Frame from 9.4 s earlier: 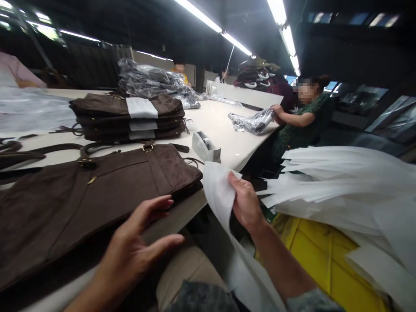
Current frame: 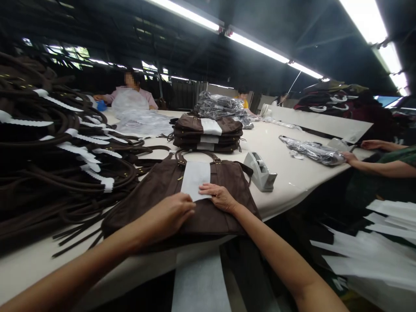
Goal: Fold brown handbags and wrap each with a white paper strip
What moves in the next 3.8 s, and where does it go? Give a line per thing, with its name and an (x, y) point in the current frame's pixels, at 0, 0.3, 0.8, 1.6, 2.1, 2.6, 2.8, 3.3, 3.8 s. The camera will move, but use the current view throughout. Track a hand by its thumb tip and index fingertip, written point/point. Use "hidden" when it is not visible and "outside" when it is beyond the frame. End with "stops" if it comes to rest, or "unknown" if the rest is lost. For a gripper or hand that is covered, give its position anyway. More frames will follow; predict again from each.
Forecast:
white paper strip: (196, 182) (199, 179) (199, 185) (198, 201) (200, 201) (195, 196) (196, 196) stops
left hand: (197, 210)/(199, 209) (200, 196)/(206, 188) (198, 200)/(207, 196) (194, 192)/(197, 195) (193, 208)/(203, 194) (187, 147)/(189, 158) (198, 148)/(200, 146) (195, 185)/(206, 180) (190, 192)/(203, 186)
right hand: (210, 195)/(198, 192) (210, 197)/(200, 194) (233, 291)/(204, 289) (201, 188)/(205, 194) (207, 180)/(208, 187) (202, 181)/(205, 189) (203, 176)/(205, 185) (208, 176)/(206, 179) unknown

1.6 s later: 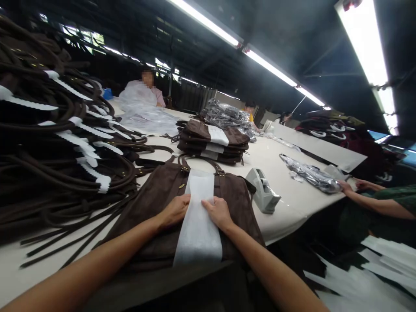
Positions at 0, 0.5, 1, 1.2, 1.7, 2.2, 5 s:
brown handbag: (192, 217) (192, 217) (192, 217) (192, 217) (192, 217) (192, 217) (194, 204)
white paper strip: (199, 217) (201, 217) (197, 211) (198, 211) (199, 208) (200, 211) hidden
left hand: (197, 206)/(199, 210) (194, 225)/(205, 210) (197, 157)/(196, 168) (208, 161)/(209, 158) (198, 199)/(210, 194) (191, 206)/(205, 200) unknown
right hand: (203, 201)/(206, 208) (211, 194)/(211, 201) (206, 196)/(208, 204) (206, 188)/(207, 198) (210, 188)/(208, 191) unknown

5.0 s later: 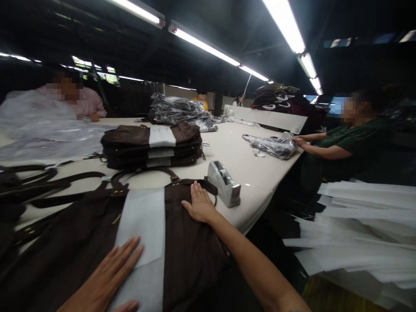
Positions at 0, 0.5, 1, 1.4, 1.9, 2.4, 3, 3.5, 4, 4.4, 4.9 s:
brown handbag: (130, 247) (116, 269) (114, 273) (122, 273) (112, 263) (114, 255) (126, 254) (127, 257) (128, 258) (136, 264) (124, 276)
white paper strip: hidden (139, 258) (137, 258) (144, 255) (141, 246) (140, 242) (138, 246) (138, 249) (139, 252) (152, 256) (151, 259)
right hand: (183, 203)/(194, 187) (161, 230)/(163, 217) (124, 237)/(120, 221) (125, 237)/(122, 220) (126, 239)/(120, 222) (126, 239)/(117, 224) (123, 240)/(117, 223) (123, 239)/(117, 224) (122, 239)/(117, 223) (130, 236)/(123, 222) (129, 237)/(123, 223)

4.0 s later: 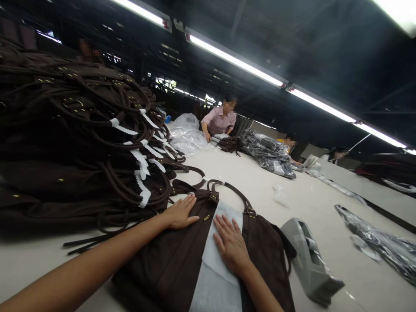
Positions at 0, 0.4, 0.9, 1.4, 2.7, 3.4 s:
brown handbag: (211, 256) (218, 264) (219, 268) (216, 265) (210, 265) (210, 265)
white paper strip: (220, 257) (224, 271) (222, 273) stops
left hand: (198, 218)/(195, 200) (180, 245)/(187, 222) (142, 283)/(155, 254) (126, 308)/(156, 292) (228, 273)/(221, 258) (220, 280)/(213, 248)
right hand: (214, 236)/(212, 220) (216, 237)/(214, 222) (216, 238)/(214, 223) (217, 237)/(214, 222) (228, 234)/(229, 229) (222, 265)/(222, 247)

